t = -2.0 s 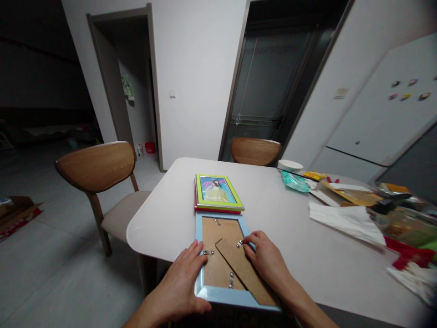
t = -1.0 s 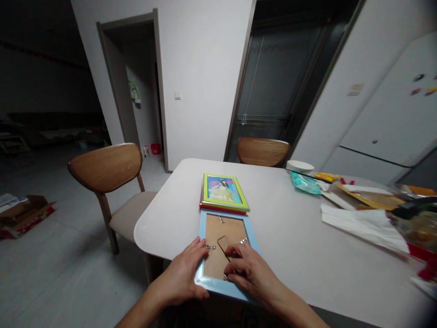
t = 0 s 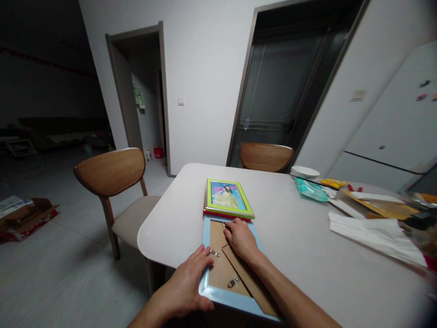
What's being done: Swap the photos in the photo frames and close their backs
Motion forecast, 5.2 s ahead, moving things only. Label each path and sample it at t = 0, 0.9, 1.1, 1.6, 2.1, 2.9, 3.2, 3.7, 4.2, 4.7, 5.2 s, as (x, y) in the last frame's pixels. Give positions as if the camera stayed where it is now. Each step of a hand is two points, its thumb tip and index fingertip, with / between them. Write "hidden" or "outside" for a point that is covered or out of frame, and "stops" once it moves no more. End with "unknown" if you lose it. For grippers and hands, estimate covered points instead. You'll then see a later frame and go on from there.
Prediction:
light blue photo frame: (234, 261) (233, 259) (235, 260) (242, 267) (242, 267) (247, 265) (274, 269) (273, 272) (263, 271) (262, 268) (262, 268)
brown backing board with stand: (232, 260) (232, 258) (233, 258) (231, 253) (180, 246) stops
pink portrait photo with beige card: hidden hidden hidden hidden (242, 259) (245, 263) (255, 256) (224, 253) (222, 255) (215, 247) (228, 241)
left hand: (210, 316)/(215, 265) (210, 316)/(213, 270) (210, 316)/(213, 272) (217, 256)/(210, 233) (168, 237)/(164, 226) (244, 300)/(241, 269) (277, 288)/(247, 231) (206, 250)/(196, 221) (206, 274)/(206, 243) (213, 285)/(225, 250) (213, 243)/(217, 236)
right hand: (226, 228)/(224, 227) (218, 245)/(217, 244) (236, 258)/(234, 248) (239, 260)/(233, 247) (260, 256)/(257, 249) (269, 257)/(269, 237) (274, 243)/(260, 225) (290, 253)/(290, 237) (286, 257)/(283, 246) (233, 245)/(231, 226) (250, 239)/(238, 238)

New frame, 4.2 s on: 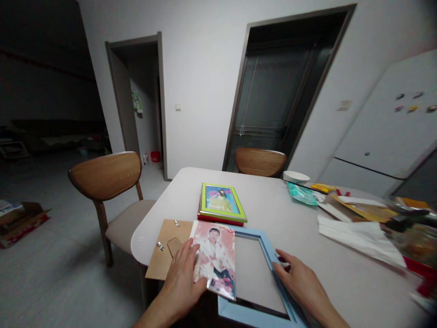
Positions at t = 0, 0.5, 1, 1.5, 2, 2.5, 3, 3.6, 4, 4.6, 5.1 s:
light blue photo frame: (253, 273) (248, 268) (248, 268) (248, 268) (248, 268) (248, 268) (248, 268) (248, 268) (248, 268) (242, 268) (247, 268)
brown backing board with stand: (172, 251) (172, 251) (172, 251) (172, 251) (172, 251) (172, 251) (172, 251) (176, 252) (186, 248) (241, 266) (242, 267)
pink portrait photo with beige card: (214, 259) (208, 250) (220, 244) (255, 269) (248, 267) (244, 266) (242, 264) (245, 266) (245, 266) hidden hidden
left hand: (199, 278)/(200, 247) (206, 288)/(218, 254) (205, 247)/(210, 239) outside/(242, 283) (239, 324)/(240, 283) (231, 323)/(236, 300) (229, 319)/(236, 302) (165, 286)/(172, 254) (169, 273)/(173, 254) (232, 303)/(235, 286) (232, 319)/(230, 293)
right hand: (276, 260)/(275, 249) (226, 248)/(224, 229) (241, 243)/(230, 241) (269, 248)/(262, 237) (257, 247)/(255, 237) (254, 294)/(249, 261) (258, 289)/(252, 275) (207, 273)/(203, 260) (203, 274)/(196, 245) (266, 295)/(256, 277) (263, 262)/(258, 259)

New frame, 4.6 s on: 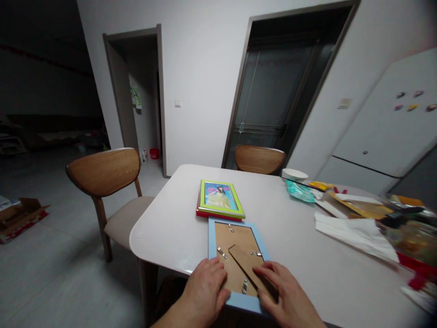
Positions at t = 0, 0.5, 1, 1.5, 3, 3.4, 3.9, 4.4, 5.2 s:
light blue photo frame: (239, 262) (243, 262) (242, 264) (240, 262) (236, 263) (237, 262) (239, 261) (251, 265) (295, 241)
brown backing board with stand: (238, 261) (239, 262) (240, 263) (237, 261) (234, 260) (236, 259) (237, 258) (249, 264) hidden
left hand: (228, 297)/(231, 280) (228, 312)/(227, 287) (231, 313)/(226, 286) (231, 317)/(227, 282) (227, 314)/(224, 284) (225, 312)/(224, 287) (228, 313)/(227, 284) (247, 323)/(249, 295) (287, 270)/(261, 227)
right hand: (262, 289)/(252, 272) (260, 257)/(254, 254) (262, 257)/(257, 260) (229, 226)/(229, 230) (228, 258)/(220, 254) (246, 295)/(234, 296) (253, 296)/(238, 297) (292, 259)/(285, 249) (307, 260)/(297, 246)

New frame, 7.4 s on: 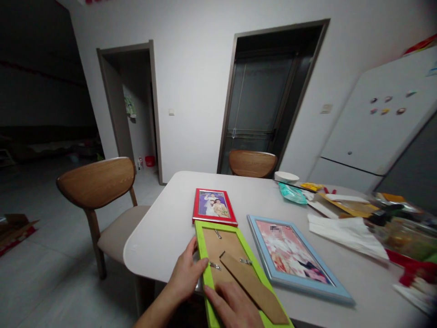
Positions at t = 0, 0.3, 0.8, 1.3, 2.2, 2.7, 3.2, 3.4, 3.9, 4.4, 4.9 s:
lime green photo frame: (234, 272) (229, 269) (226, 269) (224, 269) (225, 274) (225, 275) (226, 273) (224, 273) (228, 273) (229, 273) (232, 283)
brown backing board with stand: (234, 269) (228, 266) (223, 267) (219, 265) (216, 270) (218, 272) (221, 272) (220, 272) (221, 271) (227, 272) (211, 257)
left hand: (209, 260)/(205, 238) (200, 267)/(196, 240) (201, 269)/(196, 241) (200, 269)/(197, 242) (200, 273)/(198, 245) (205, 283)/(202, 248) (203, 283)/(201, 250) (203, 281)/(201, 249) (206, 277)/(202, 248) (209, 282)/(202, 249) (206, 254)/(202, 238)
right hand: (212, 316)/(199, 287) (206, 320)/(195, 292) (245, 261)/(240, 259) (212, 261)/(209, 262) (211, 271)/(205, 270) (211, 275)/(207, 275) (223, 240)/(219, 239) (219, 242)/(215, 240) (235, 301)/(225, 294) (230, 282)/(223, 270) (223, 266)/(216, 252)

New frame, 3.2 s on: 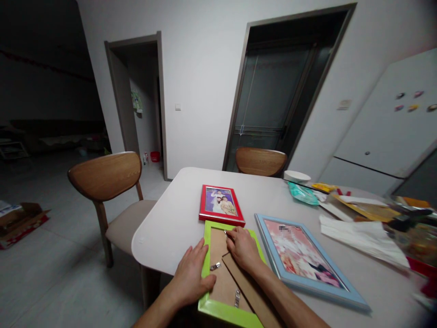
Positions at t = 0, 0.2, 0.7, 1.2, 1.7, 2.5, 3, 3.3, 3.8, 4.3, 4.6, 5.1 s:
lime green photo frame: (234, 271) (233, 270) (236, 271) (237, 270) (241, 281) (239, 267) (242, 264) (243, 267) (240, 267) stops
brown backing board with stand: (233, 270) (232, 270) (237, 270) (242, 271) (228, 255) (184, 255) (175, 255) stops
yellow dress photo with beige card: hidden hidden hidden hidden hidden (239, 266) (238, 257) (234, 259) (206, 259) (207, 259) (206, 258) (218, 241)
left hand: (211, 278)/(208, 246) (211, 276)/(209, 245) (213, 273)/(209, 244) (217, 278)/(209, 245) (215, 250)/(211, 234) (176, 249)/(174, 229) (282, 313)/(261, 257) (250, 300)/(251, 256) (181, 273)/(179, 247) (193, 285)/(195, 257) (210, 304)/(218, 265) (212, 250)/(211, 232)
right hand: (230, 237)/(226, 236) (226, 239)/(222, 237) (244, 299)/(233, 291) (238, 280)/(231, 267) (232, 264)/(225, 249) (265, 261)/(262, 239) (263, 246)/(264, 225) (259, 250)/(261, 228) (263, 263)/(259, 249) (243, 258)/(239, 246) (224, 253)/(221, 243) (232, 243)/(224, 239)

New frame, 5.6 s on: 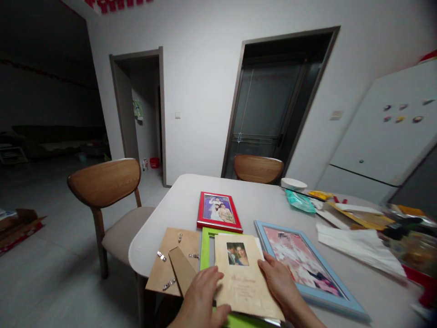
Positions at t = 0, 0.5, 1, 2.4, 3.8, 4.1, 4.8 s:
brown backing board with stand: (175, 261) (175, 261) (175, 261) (228, 276) (230, 271) stops
yellow dress photo with beige card: (244, 274) (233, 270) (233, 274) hidden hidden hidden hidden
left hand: (220, 309)/(224, 275) (223, 320)/(228, 289) (224, 309)/(230, 292) (228, 318)/(230, 297) outside/(219, 297) outside/(219, 302) outside/(217, 299)
right hand: (257, 259)/(246, 247) (245, 253)/(236, 247) (247, 261)/(247, 255) (257, 302)/(246, 281) (251, 264)/(247, 267) (251, 263)/(245, 255) (218, 236)/(218, 239)

